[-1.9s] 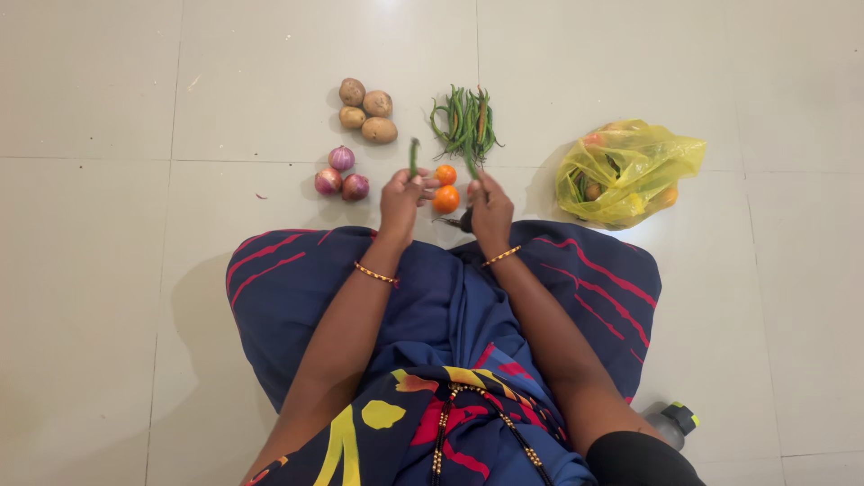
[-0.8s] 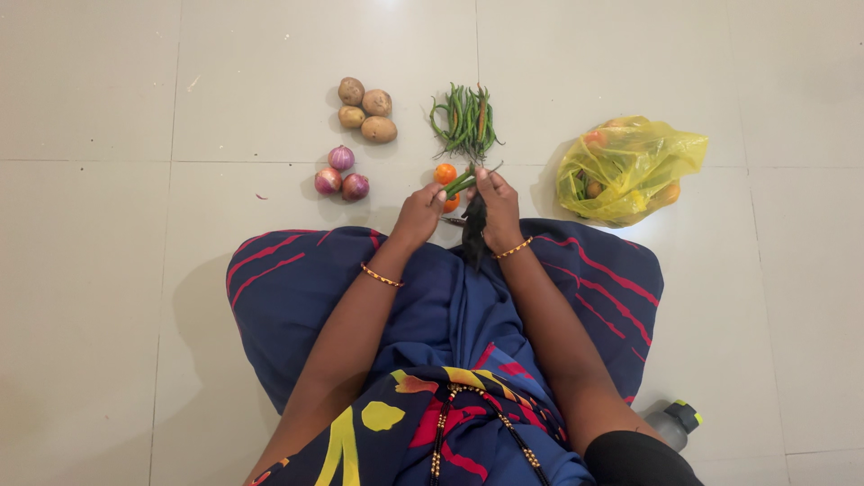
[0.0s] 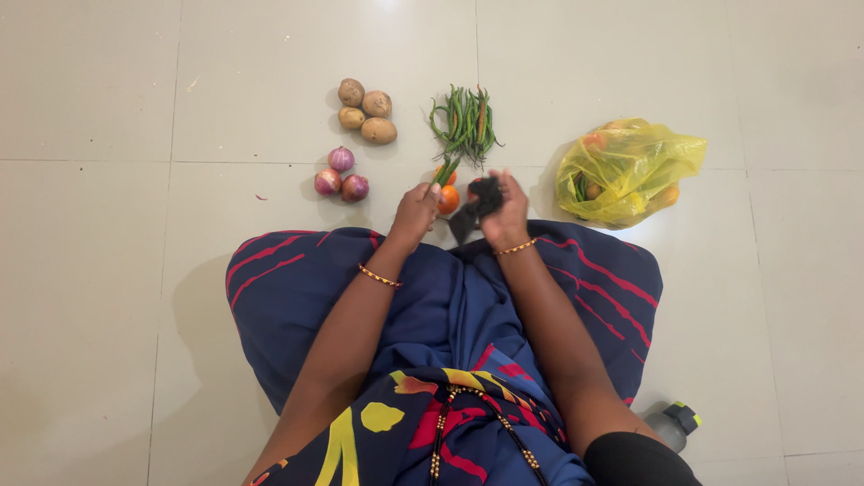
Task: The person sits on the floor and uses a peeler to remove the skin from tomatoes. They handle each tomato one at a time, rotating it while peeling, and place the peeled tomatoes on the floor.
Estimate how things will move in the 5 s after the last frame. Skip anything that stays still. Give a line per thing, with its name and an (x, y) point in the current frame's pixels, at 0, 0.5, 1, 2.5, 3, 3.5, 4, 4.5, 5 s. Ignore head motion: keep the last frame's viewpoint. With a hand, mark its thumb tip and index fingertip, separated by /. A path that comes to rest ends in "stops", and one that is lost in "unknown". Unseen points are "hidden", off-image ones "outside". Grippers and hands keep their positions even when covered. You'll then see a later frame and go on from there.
black cloth: (478, 204) (463, 199) (463, 200) (466, 196) (470, 195) (480, 192) (471, 195) (498, 186) (513, 182)
pair of green chilies: (444, 173) (455, 185) (459, 184) hidden (458, 195) (465, 192) (459, 193) (467, 191) (449, 174)
left hand: (438, 185)/(443, 201) (446, 201)/(447, 187) (446, 208)/(447, 202) (449, 202)/(447, 212) (450, 205)/(450, 213) (458, 201)/(453, 215) (453, 199)/(448, 212) (453, 202)/(443, 214) (435, 187)/(429, 200)
right hand: (508, 171)/(493, 171) (454, 192)/(456, 173) (455, 189)/(455, 180) (464, 183)/(466, 174) (471, 182)/(474, 172) (480, 177)/(487, 168) (468, 184)/(471, 175) (489, 173)/(503, 168) (501, 164)/(516, 147)

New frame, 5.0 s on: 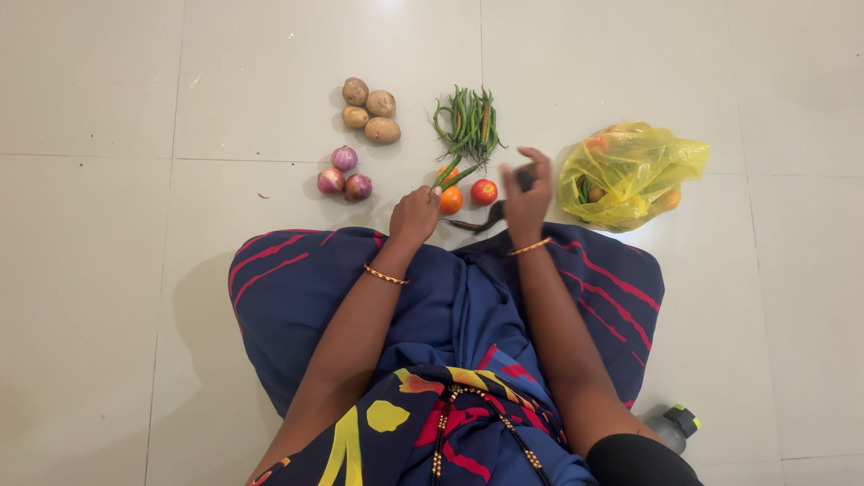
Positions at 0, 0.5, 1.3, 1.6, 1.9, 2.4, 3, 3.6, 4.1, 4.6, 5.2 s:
black cloth: (517, 185) (475, 201) (488, 202) (496, 190) (557, 184) (534, 194) (505, 207) (562, 193) hidden hidden hidden
pair of green chilies: (452, 175) (457, 196) (486, 131) (477, 126) (477, 126) (477, 126) (477, 126) (477, 126) hidden hidden hidden
reddish-brown chili: (470, 225) (470, 225) (470, 225) (470, 225) (470, 225) (468, 228) (473, 215) (464, 193) (437, 192) (437, 205) (414, 196)
left hand: (438, 188)/(432, 202) (444, 196)/(435, 206) (421, 163)/(410, 159) (425, 164)/(414, 161) (440, 197)/(430, 187) (451, 234)/(450, 222) (459, 220)/(460, 213) (451, 200)/(444, 197) (412, 169)/(419, 175) (411, 169)/(422, 175) (416, 173)/(424, 162)
right hand: (505, 166)/(520, 150) (480, 198)/(470, 187) (490, 146)/(494, 153) (485, 141)/(496, 113) (539, 190)/(540, 188) (496, 226)/(489, 217) (498, 212)/(497, 197) (566, 198)/(581, 183) (567, 190)/(569, 176) (575, 183)/(575, 180) (580, 191)/(577, 181)

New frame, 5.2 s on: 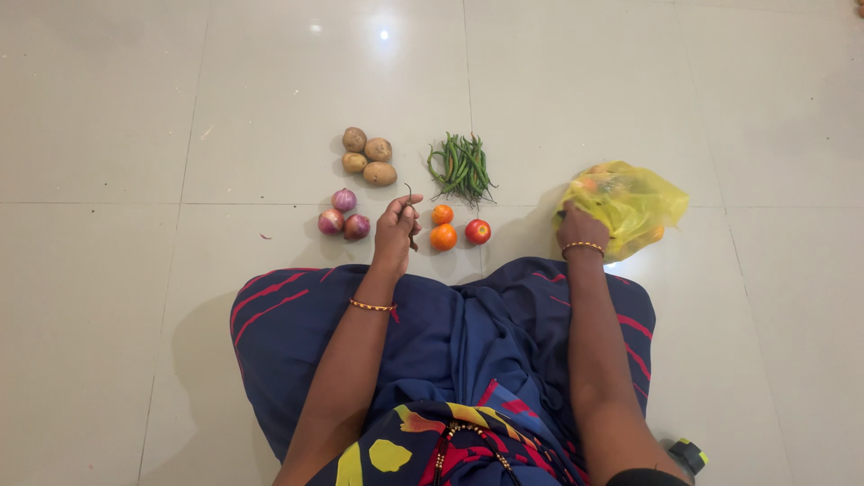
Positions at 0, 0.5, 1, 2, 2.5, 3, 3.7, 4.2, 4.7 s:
black cloth: hidden (600, 218) (566, 218) (473, 254) (464, 215) (472, 211) (468, 215) (445, 229) (467, 217)
reddish-brown chili: (412, 229) (415, 234) (427, 242) (450, 233) (441, 209) (455, 227) (454, 210) (451, 199) (452, 228)
greenish-brown chili: hidden hidden (512, 226) (457, 229) (440, 209) (445, 211) (453, 213) hidden hidden
left hand: (413, 208)/(420, 198) (420, 209)/(424, 201) (429, 213)/(431, 208) (455, 240)/(461, 247) (443, 221)/(450, 228) (462, 236)/(456, 228) (451, 230)/(450, 242) (437, 239)/(438, 239) (455, 236)/(449, 240)
right hand: (570, 221)/(566, 211) (595, 216)/(605, 212) (536, 213)/(549, 203) (466, 221)/(467, 213) (480, 218)/(471, 200) (465, 214)/(469, 200) (489, 203)/(459, 196) (448, 221)/(444, 206) (475, 205)/(478, 191)

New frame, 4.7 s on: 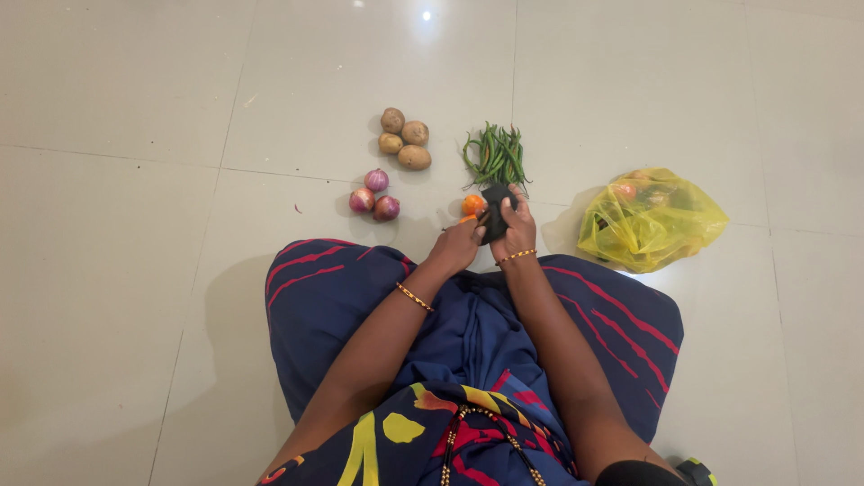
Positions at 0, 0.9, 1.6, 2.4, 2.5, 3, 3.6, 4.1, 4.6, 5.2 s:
black cloth: (495, 212) (474, 220) (499, 210) (485, 218) (491, 216) (491, 218) (484, 221) (496, 218) (484, 223) (482, 223)
reddish-brown chili: (481, 220) (489, 192) (483, 217) (478, 221) (478, 221) (475, 224) (477, 222) (478, 219) hidden hidden
left hand: (482, 229)/(474, 233) (462, 219)/(462, 224) (477, 218)/(468, 234) (472, 219)/(466, 231) (475, 220)/(467, 234) (468, 219)/(462, 233) stops
right hand: (505, 200)/(509, 187) (473, 214)/(472, 195) (507, 201)/(517, 183) (485, 209)/(491, 189) (494, 206)/(502, 187) (494, 208)/(495, 201) (485, 213)/(486, 206) (502, 206)/(503, 201) (485, 213)/(486, 209) (479, 217)/(481, 210)

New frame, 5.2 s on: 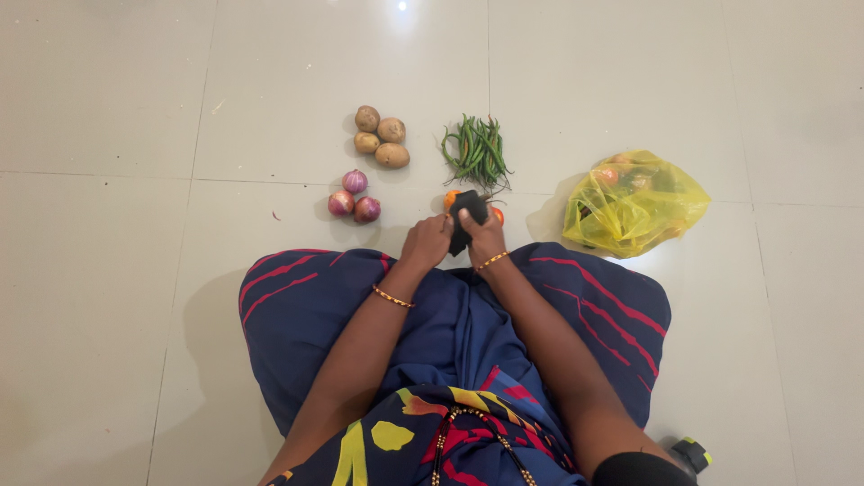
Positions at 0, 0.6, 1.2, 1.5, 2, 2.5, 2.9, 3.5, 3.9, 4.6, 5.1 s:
black cloth: (466, 217) (468, 214) (510, 206) (469, 223) (464, 212) (469, 214) (492, 206) (531, 226) (540, 225) hidden hidden
reddish-brown chili: hidden hidden (458, 187) (452, 180) (456, 210) (464, 204) (488, 144) (468, 147) stops
greenish-brown chili: hidden hidden (462, 192) (460, 183) (456, 215) (467, 208) (498, 140) (478, 146) stops
left hand: (452, 216)/(445, 229) (451, 215)/(444, 227) (445, 198)/(445, 219) (441, 191)/(442, 209) (449, 205)/(440, 224) (442, 193)/(433, 196) (417, 175)/(403, 172) (422, 185)/(410, 184) (435, 210)/(417, 203) (439, 225)/(423, 209) (438, 228)/(427, 213)
right hand: (463, 211)/(465, 204) (465, 205)/(463, 198) (534, 192)/(538, 189) (480, 199)/(481, 209) (463, 214)/(460, 202) (465, 215)/(471, 207) (488, 161)/(488, 169) (536, 188)/(537, 186) (545, 184)/(550, 188) (598, 188)/(608, 169) (605, 189)/(633, 183)

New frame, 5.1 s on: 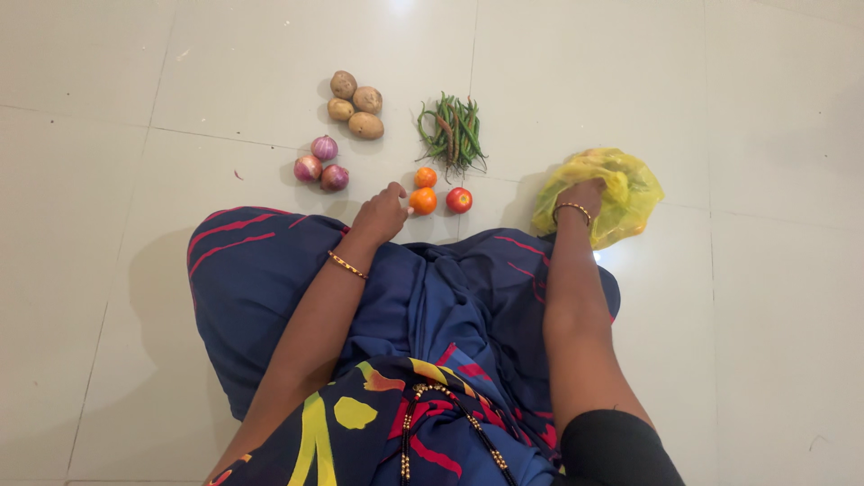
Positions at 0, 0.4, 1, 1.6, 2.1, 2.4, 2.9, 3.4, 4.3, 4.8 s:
black cloth: hidden hidden hidden hidden hidden (563, 241) (443, 202) (435, 184) (452, 182) (457, 172)
red-orange tomato: hidden hidden hidden hidden (542, 197) (569, 214) (391, 201) (410, 191) (400, 177) (414, 188)
yellow plastic bag of vegetables: (602, 196) (601, 195) (606, 197) (603, 198) (598, 200) (585, 200) stops
left hand: (410, 210)/(400, 194) (411, 211)/(402, 198) (413, 214)/(404, 203) (415, 216)/(405, 204) (416, 214)/(407, 203) (423, 207)/(410, 191) (392, 175)/(397, 185) (424, 206)/(420, 180) (417, 186)/(396, 166) (429, 206)/(423, 176)
right hand: (576, 190)/(602, 187) (572, 190)/(578, 191) (566, 201)/(569, 196) (539, 193)/(548, 188) (537, 202)/(545, 205) (562, 217)/(582, 213) (464, 168)/(448, 167) (441, 185)/(446, 169) (456, 173)/(466, 167) (463, 170)/(477, 152)

